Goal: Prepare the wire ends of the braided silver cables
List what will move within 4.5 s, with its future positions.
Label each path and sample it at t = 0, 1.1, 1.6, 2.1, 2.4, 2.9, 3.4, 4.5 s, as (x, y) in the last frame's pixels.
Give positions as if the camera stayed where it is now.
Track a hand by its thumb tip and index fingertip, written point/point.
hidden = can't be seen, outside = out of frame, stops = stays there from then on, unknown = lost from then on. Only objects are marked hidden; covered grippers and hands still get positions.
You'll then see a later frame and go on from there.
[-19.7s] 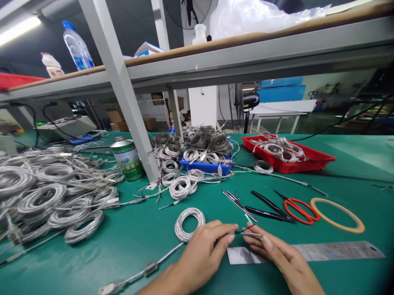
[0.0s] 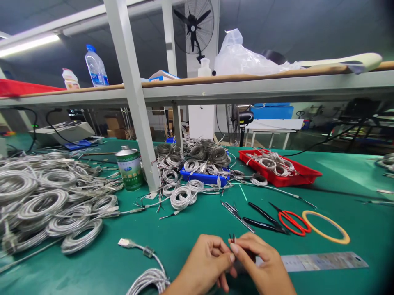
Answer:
left hand: (242, 252)/(234, 262) (232, 241)/(234, 249) (232, 241)/(231, 245) (232, 237)/(233, 241) (233, 241)/(236, 247) (235, 242)/(230, 246) (235, 245)/(232, 252) (238, 248)/(240, 255)
right hand: (232, 247)/(230, 257) (221, 267)/(214, 283) unknown

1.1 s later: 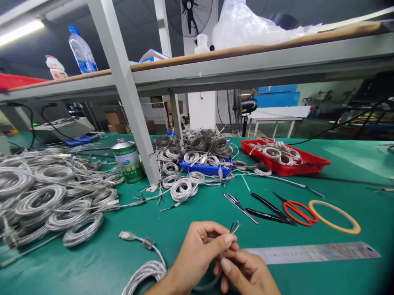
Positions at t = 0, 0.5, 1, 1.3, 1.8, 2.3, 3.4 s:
left hand: (234, 235)/(236, 242) (234, 236)/(233, 239) (234, 231)/(236, 235) (236, 235)/(238, 240) (237, 236)/(232, 240) (238, 239)/(235, 245) (241, 242)/(243, 248)

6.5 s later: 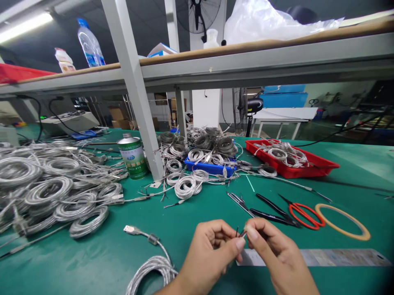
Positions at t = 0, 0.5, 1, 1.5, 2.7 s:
left hand: (247, 237)/(238, 244) (245, 241)/(239, 245) (244, 234)/(244, 244) (240, 231)/(240, 234) (243, 234)/(248, 246)
right hand: (247, 229)/(245, 241) (243, 237)/(241, 239) (244, 228)/(242, 237) (225, 259)/(226, 267) (226, 258)/(230, 264)

